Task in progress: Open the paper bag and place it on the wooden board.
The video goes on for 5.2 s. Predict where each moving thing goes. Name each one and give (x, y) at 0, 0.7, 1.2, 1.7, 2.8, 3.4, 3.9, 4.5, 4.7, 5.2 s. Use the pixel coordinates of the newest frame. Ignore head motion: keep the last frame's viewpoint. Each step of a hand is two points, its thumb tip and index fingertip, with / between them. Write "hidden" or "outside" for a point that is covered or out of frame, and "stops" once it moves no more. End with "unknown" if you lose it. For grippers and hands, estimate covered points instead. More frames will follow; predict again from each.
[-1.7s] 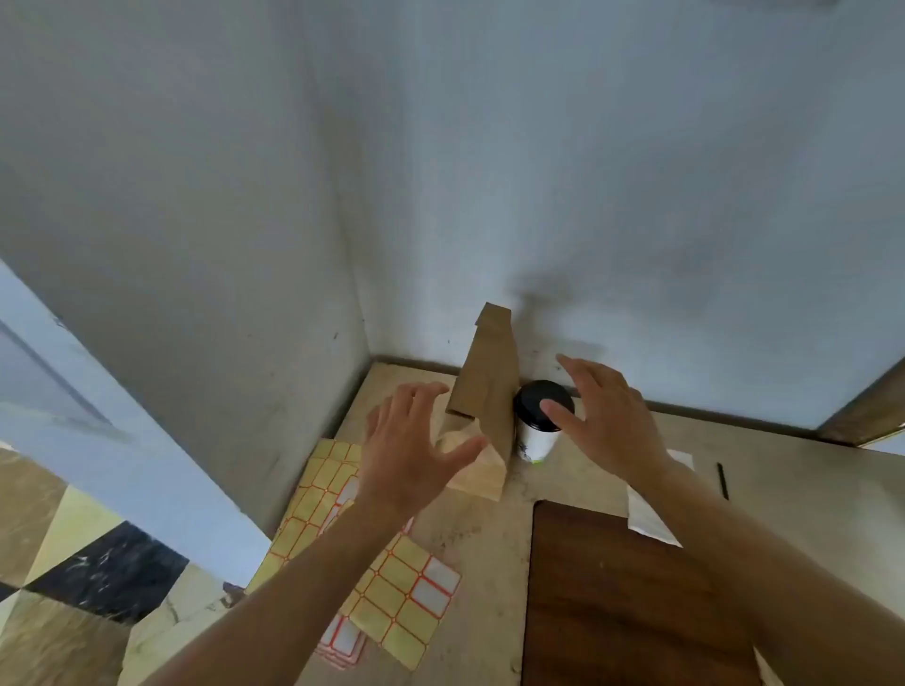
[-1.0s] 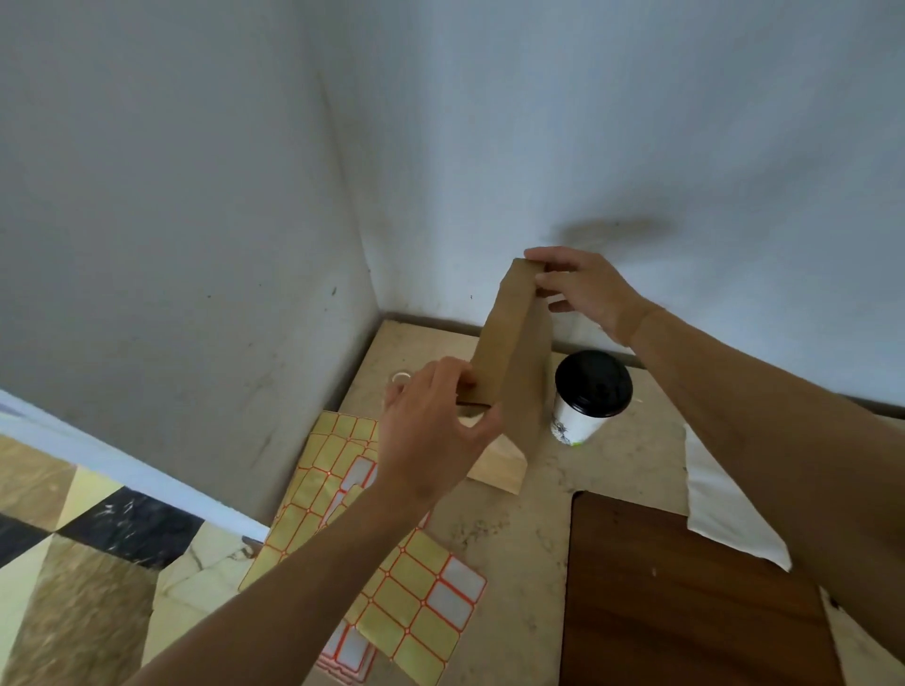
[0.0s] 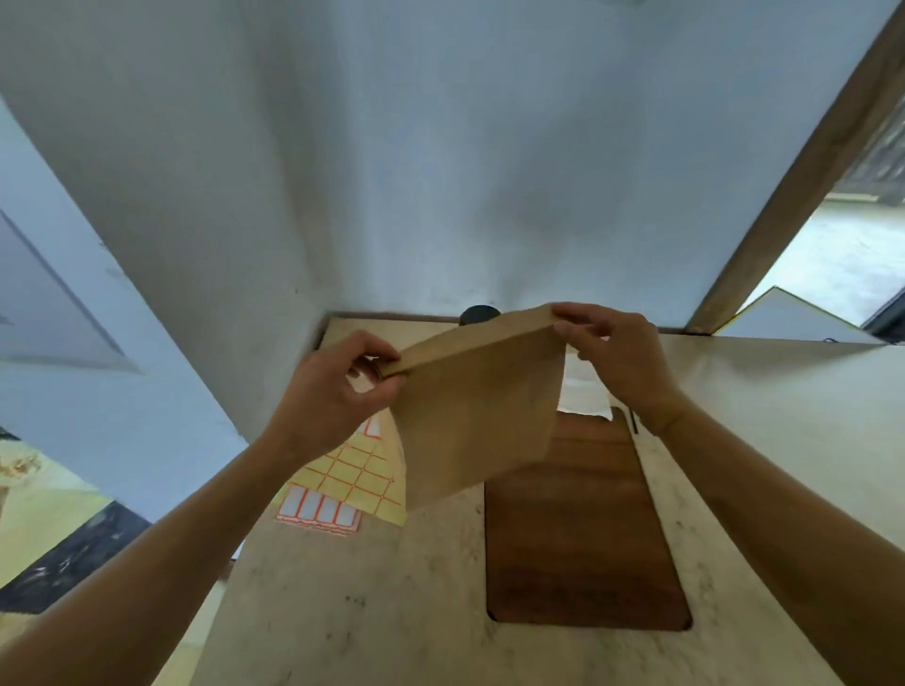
brown paper bag: (474, 410) (668, 647) outside outside outside (673, 682) (661, 656) (652, 624) (648, 615) (624, 597)
left hand: (404, 388)/(404, 368) (546, 582)/(563, 547) (546, 628)/(559, 566) (576, 647)/(576, 579) outside/(627, 649) (619, 659)/(612, 591) outside/(625, 550) (587, 631)/(580, 576) (591, 656)/(581, 573) (574, 666)/(565, 518)
right hand: (564, 333)/(558, 312) (770, 598)/(762, 556) (757, 649)/(745, 577) (723, 665)/(713, 593) outside outside outside/(645, 607) outside/(620, 543) outside/(620, 539) (675, 681)/(599, 525)

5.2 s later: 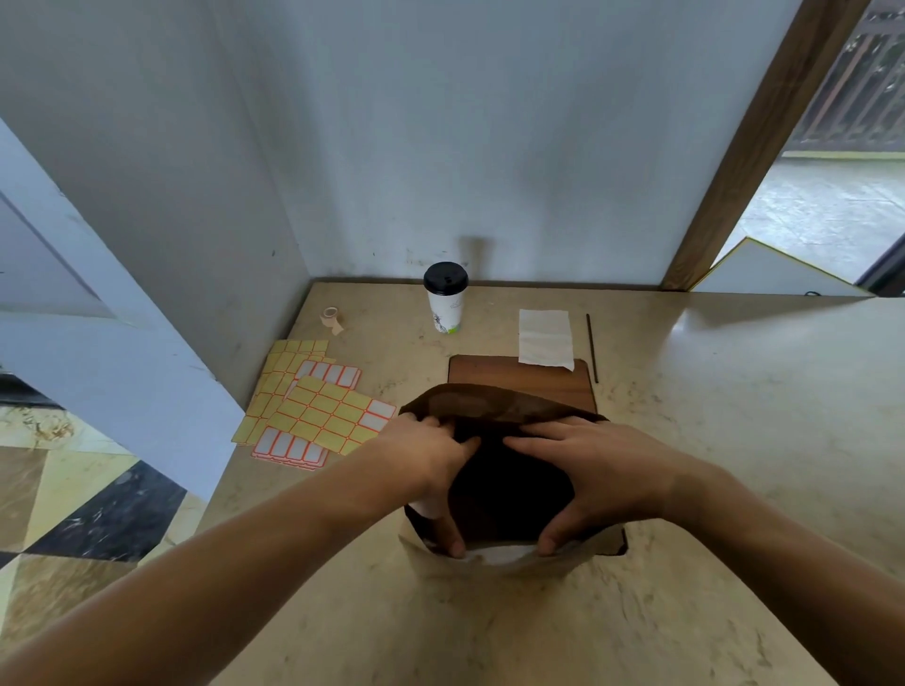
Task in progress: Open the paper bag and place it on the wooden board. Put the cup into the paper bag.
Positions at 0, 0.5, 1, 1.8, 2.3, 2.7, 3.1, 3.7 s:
brown paper bag: (506, 485) (493, 459) (499, 459) (498, 445) (495, 452) (489, 454) (489, 471) (480, 492)
white paper cup with black lid: (445, 297) (445, 297) (445, 297) (443, 298) (447, 287) (470, 270) (506, 329) (464, 458)
left hand: (463, 544)/(479, 432) (450, 515)/(470, 411) (435, 487)/(471, 400) (429, 468)/(469, 383) (441, 496)/(473, 396) (445, 504)/(472, 414) (450, 510)/(471, 425) (448, 512)/(459, 439)
right hand: (530, 542)/(492, 428) (469, 312)/(470, 292) (447, 300)/(450, 256) (452, 307)/(436, 272) (451, 300)/(447, 258) (462, 279)/(467, 215) (501, 350)/(496, 246) (466, 501)/(443, 399)

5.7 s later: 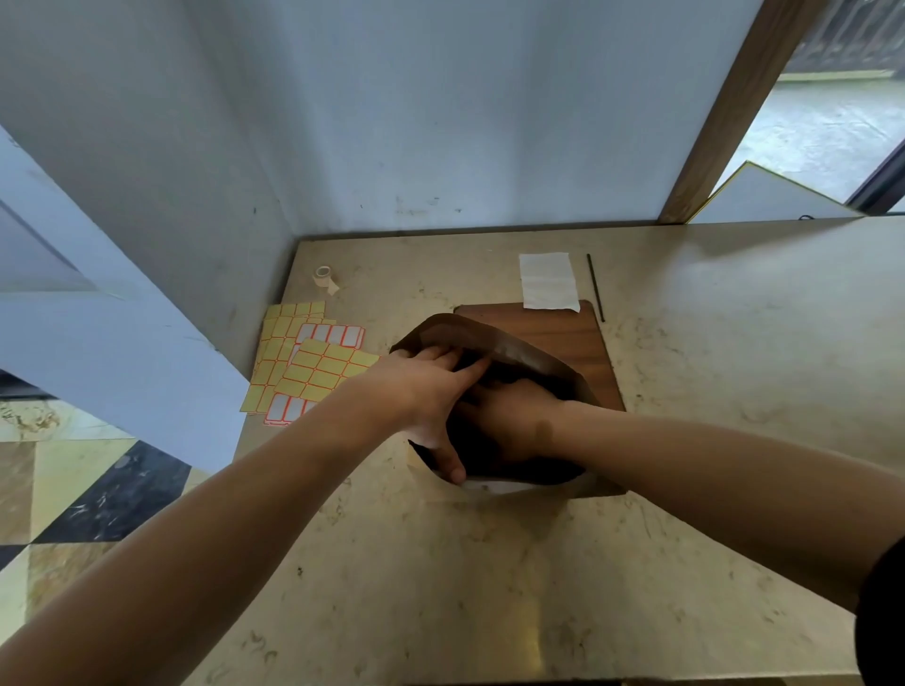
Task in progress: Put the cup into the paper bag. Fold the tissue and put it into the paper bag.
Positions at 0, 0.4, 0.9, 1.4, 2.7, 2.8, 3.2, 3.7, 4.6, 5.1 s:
white tissue: (549, 281) (549, 281) (549, 281) (549, 281) (549, 281) (549, 281) (547, 282) (548, 282) (537, 267) (540, 243)
left hand: (464, 475)/(490, 348) (479, 467)/(504, 348) (483, 454)/(500, 349) (489, 395)/(508, 344) (507, 269)/(505, 266) (509, 272)/(508, 267) (521, 273)/(522, 270) (527, 270)/(526, 271) (516, 241)/(516, 240) (505, 213)/(505, 208)
right hand: (466, 458)/(438, 395) (527, 451)/(498, 366) (555, 438)/(527, 352) (544, 388)/(530, 355) (573, 280)/(580, 267) (570, 282)/(576, 268) (567, 280)/(566, 274) (566, 277)/(569, 279) (567, 251)/(571, 251) (575, 222)/(580, 218)

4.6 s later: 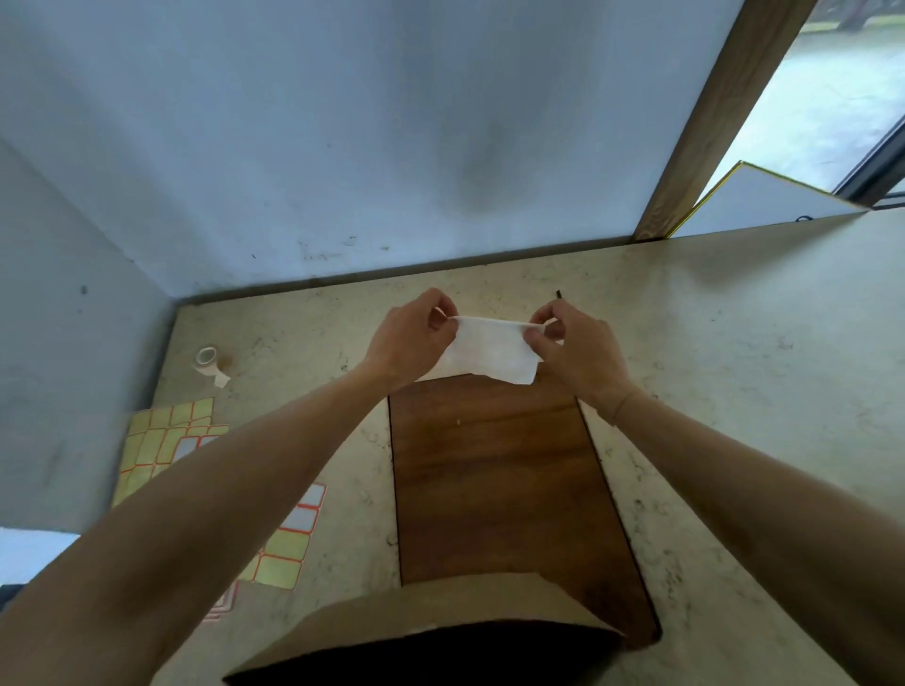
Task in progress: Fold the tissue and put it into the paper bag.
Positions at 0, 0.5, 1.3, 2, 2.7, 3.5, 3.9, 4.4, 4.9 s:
brown paper bag: (438, 636) (438, 636) (438, 636) (438, 636) (461, 606) (475, 609) (480, 619) (471, 623) (467, 603)
white tissue: (488, 349) (479, 393) (414, 662) outside outside (495, 678) (490, 683) outside outside
left hand: (455, 318)/(455, 314) (414, 344)/(411, 337) (311, 568)/(308, 560) outside outside/(366, 650) outside/(385, 627) outside/(370, 634) outside/(375, 635) outside/(394, 625)
right hand: (527, 326)/(533, 322) (536, 357)/(542, 344) (495, 589)/(502, 564) (439, 661)/(439, 627) outside (478, 622)/(480, 613) (441, 624)/(470, 594) (442, 673)/(452, 618) outside/(453, 657)

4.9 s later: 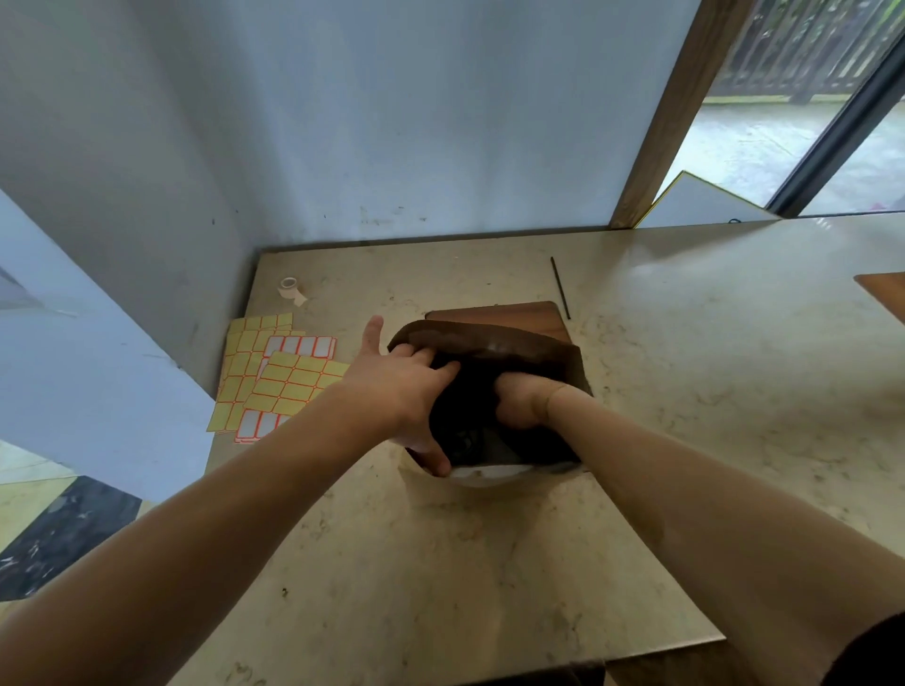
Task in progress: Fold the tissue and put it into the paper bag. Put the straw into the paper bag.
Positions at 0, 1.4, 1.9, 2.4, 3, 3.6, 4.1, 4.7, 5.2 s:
brown paper bag: (492, 410) (489, 436) (489, 436) (489, 436) (489, 436) (489, 436) (489, 436) (489, 436) (485, 421)
thin black straw: (560, 287) (560, 287) (560, 287) (560, 287) (563, 292) (552, 263) (529, 265) (483, 325) (477, 371)
left hand: (452, 459)/(466, 353) (542, 290)/(538, 275) (543, 280)/(544, 277) (549, 276)/(555, 276) (552, 280)/(558, 279) (534, 251)/(541, 251) (525, 256)/(527, 251) (468, 349)/(468, 345) (471, 443)/(454, 389)
right hand: (495, 409)/(490, 408) (582, 303)/(582, 280) (592, 283)/(599, 279) (569, 292)/(576, 295) (576, 298)/(576, 303) (567, 266)/(567, 269) (534, 262)/(534, 264) (495, 332)/(496, 330) (497, 371)/(497, 377)

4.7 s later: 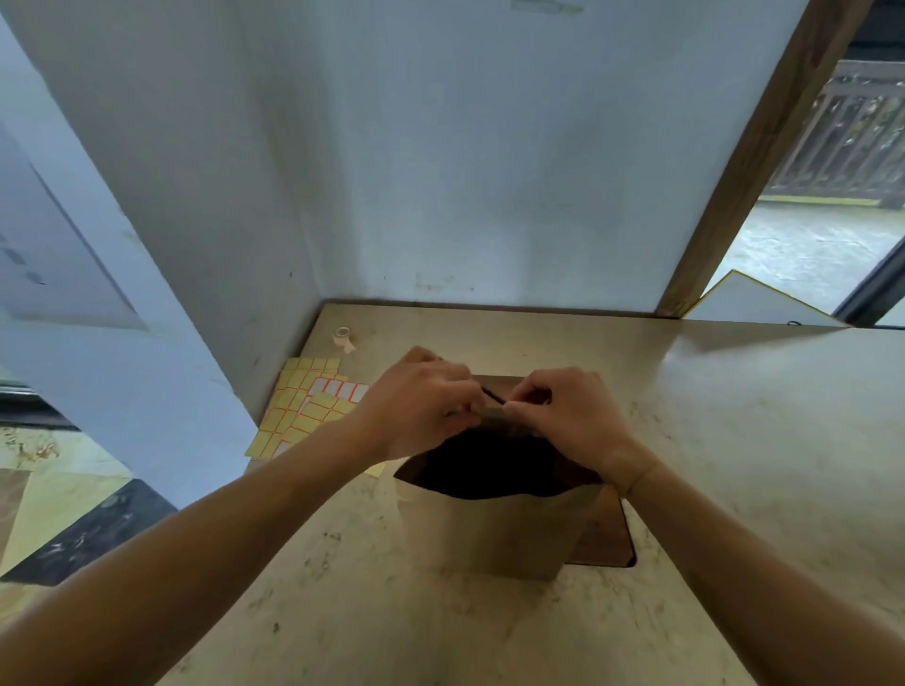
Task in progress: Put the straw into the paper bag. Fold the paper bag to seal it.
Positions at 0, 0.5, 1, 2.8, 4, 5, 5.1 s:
brown paper bag: (492, 502) (499, 491) (516, 490) (508, 503) (494, 490) (489, 512) (489, 514)
thin black straw: (493, 396) (485, 439) hidden hidden hidden hidden hidden
left hand: (476, 416)/(477, 412) (466, 507)/(462, 451) (454, 537)/(474, 422) (458, 532)/(479, 422) (438, 479)/(434, 447) (422, 449)/(436, 432) (420, 441)/(437, 431)
right hand: (503, 404)/(505, 402) (502, 441)/(503, 447) (544, 454)/(540, 463) (489, 466)/(489, 451) (562, 507)/(573, 496) (551, 466)/(541, 458) (550, 461)/(536, 444)

